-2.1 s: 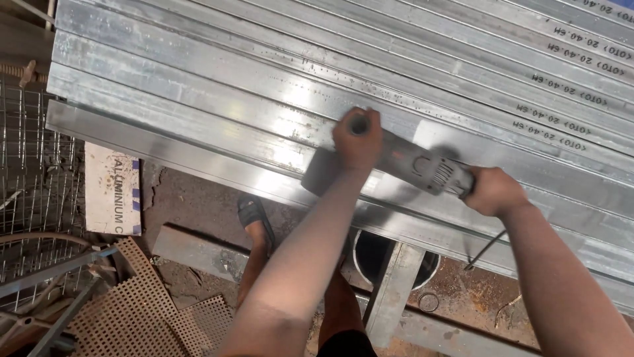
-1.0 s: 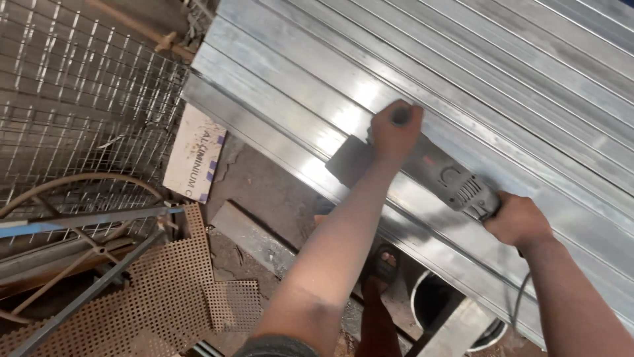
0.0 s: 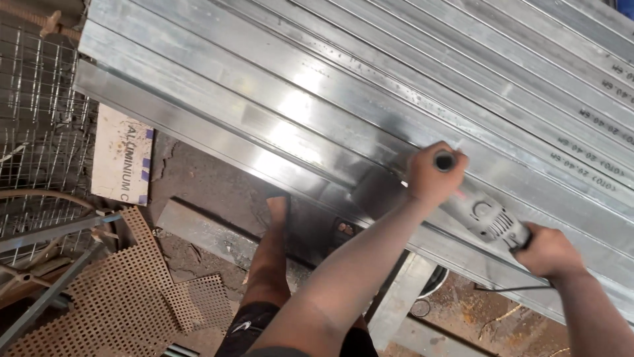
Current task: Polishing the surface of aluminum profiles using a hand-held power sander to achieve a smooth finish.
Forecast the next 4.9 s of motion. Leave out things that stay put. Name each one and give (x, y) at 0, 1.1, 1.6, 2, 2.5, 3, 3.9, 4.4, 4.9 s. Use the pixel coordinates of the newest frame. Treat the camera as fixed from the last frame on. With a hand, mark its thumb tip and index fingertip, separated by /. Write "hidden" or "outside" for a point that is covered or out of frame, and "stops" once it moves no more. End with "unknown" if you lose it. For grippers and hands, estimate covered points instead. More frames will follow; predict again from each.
grey corded power sander: (460, 199) (223, 70) (167, 36) (222, 61) (147, 21) (199, 44) (469, 183) (535, 193) (349, 76)
left hand: (456, 150)/(443, 169) outside/(165, 20) outside outside/(166, 4) outside outside (471, 136)/(462, 151) (565, 141)/(550, 157) (327, 5)/(324, 20)
right hand: (513, 249)/(512, 231) (304, 115)/(311, 107) (254, 88)/(264, 84) (298, 113)/(307, 107) (232, 77)/(244, 71) (283, 94)/(291, 88) (526, 237)/(524, 228) (580, 251)/(589, 227) (418, 130)/(420, 125)

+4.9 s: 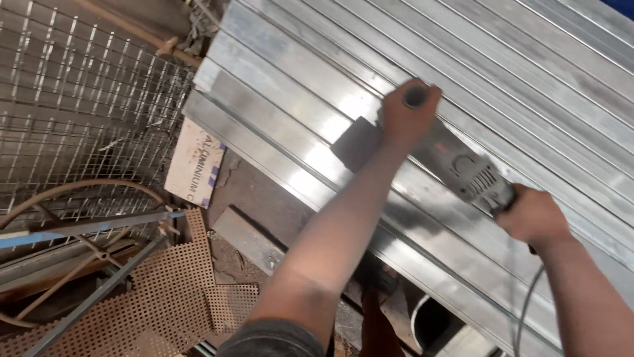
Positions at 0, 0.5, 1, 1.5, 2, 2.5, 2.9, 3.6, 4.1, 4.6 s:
grey corded power sander: (438, 151) (304, 75) (379, 112) (540, 232) (543, 243) (379, 109) (300, 55) (295, 45) (306, 40) (291, 49)
left hand: (435, 91)/(429, 103) (271, 5)/(263, 23) (370, 47)/(363, 62) (563, 182)/(542, 197) (578, 194)/(560, 211) (368, 37)/(360, 56) outside outside outside outside
right hand: (501, 213)/(502, 205) (374, 129)/(378, 122) (439, 173)/(442, 166) (597, 305)/(599, 289) (590, 316)/(600, 298) (436, 168)/(440, 166) (363, 111)/(369, 107) (364, 97)/(368, 88) (366, 90)/(376, 82) (356, 97)/(364, 89)

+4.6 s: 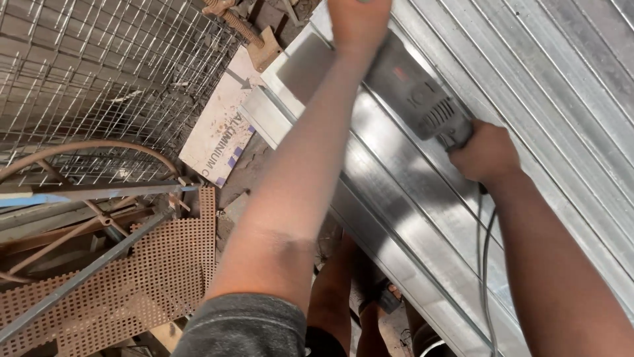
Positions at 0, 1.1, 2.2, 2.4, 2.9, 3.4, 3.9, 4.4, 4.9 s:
grey corded power sander: (396, 77) (439, 48) (508, 127) (462, 71) (429, 21) (513, 135) (612, 280) (564, 199) (530, 152)
left hand: outside (464, 2)/(443, 26) (554, 40)/(530, 60) outside outside (569, 58)/(545, 57) outside (623, 136)/(601, 146) (583, 77)/(558, 95)
right hand: (455, 152)/(462, 140) (492, 138)/(494, 132) (549, 210)/(546, 198) (512, 158)/(512, 150) (481, 112)/(480, 105) (551, 214)/(548, 204) (629, 343)/(633, 326) (595, 277)/(589, 258) (555, 224)/(556, 211)

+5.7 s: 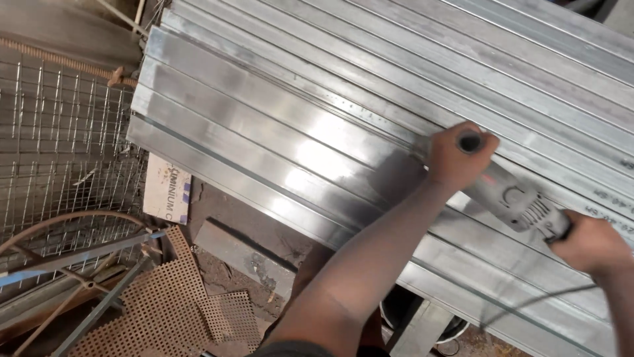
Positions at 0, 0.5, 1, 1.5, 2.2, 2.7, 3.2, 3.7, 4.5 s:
grey corded power sander: (485, 183) (483, 174) (310, 67) (288, 57) (477, 157) (592, 220) (481, 157) (468, 163) (486, 224)
left hand: (488, 135)/(473, 153) (481, 120)/(468, 137) (275, 1)/(266, 8) (275, 10)/(267, 14) (470, 111)/(464, 124) (626, 172)/(609, 192) (465, 107)/(464, 118) (453, 117)/(452, 128) (476, 181)/(471, 193)
right hand: (548, 238)/(553, 223) (544, 229)/(549, 216) (381, 118)/(386, 113) (363, 107)/(364, 93) (547, 206)/(543, 193) outside (546, 206)/(546, 191) (533, 210)/(531, 191) (556, 283)/(553, 266)

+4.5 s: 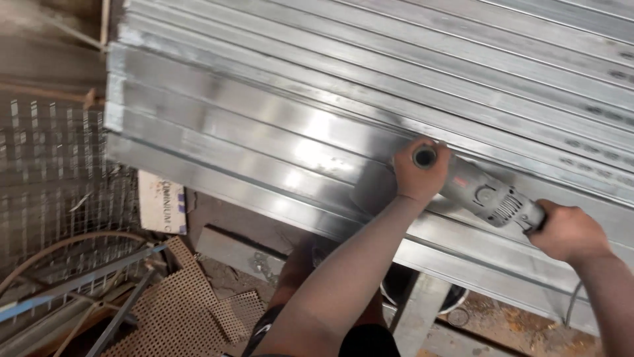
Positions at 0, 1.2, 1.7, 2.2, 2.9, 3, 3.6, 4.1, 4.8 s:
grey corded power sander: (458, 184) (331, 139) (472, 190) (526, 225) (257, 137) (238, 132) (308, 168) (443, 215) (515, 266)
left hand: (438, 143)/(435, 155) (291, 99)/(285, 113) (457, 150)/(452, 165) (522, 196)/(511, 210) (212, 90)/(212, 99) (188, 82)/(185, 88) (270, 134)/(268, 147) (439, 187)/(429, 206) (528, 242)/(519, 259)
right hand: (532, 232)/(530, 217) (408, 173)/(409, 163) (545, 240)/(545, 229) (580, 273)/(596, 248) (331, 176)/(334, 163) (310, 171)/(313, 158) (379, 205)/(381, 189) (505, 263)/(500, 245) (559, 312)/(559, 292)

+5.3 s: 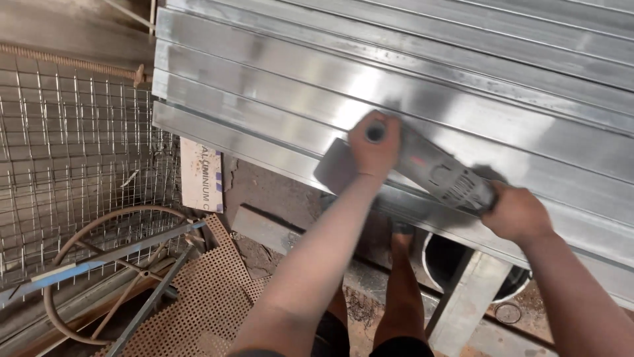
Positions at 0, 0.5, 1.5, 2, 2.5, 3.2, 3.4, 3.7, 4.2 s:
grey corded power sander: (414, 162) (287, 122) (332, 165) (344, 173) (346, 174) (352, 162) (347, 148) (291, 106) (236, 73)
left hand: (391, 119)/(391, 127) (241, 75)/(243, 94) (298, 108)/(301, 127) (316, 120)/(320, 141) (318, 127)/(320, 148) (316, 113)/(317, 130) (308, 96)/(310, 111) (245, 52)/(240, 69) (178, 16)/(176, 36)
right hand: (483, 213)/(485, 195) (357, 170)/(362, 151) (369, 230)/(400, 196) (397, 234)/(408, 206) (398, 233)/(408, 203) (415, 223)/(422, 196) (411, 209)/(420, 181) (354, 160)/(360, 117) (309, 119)/(318, 104)

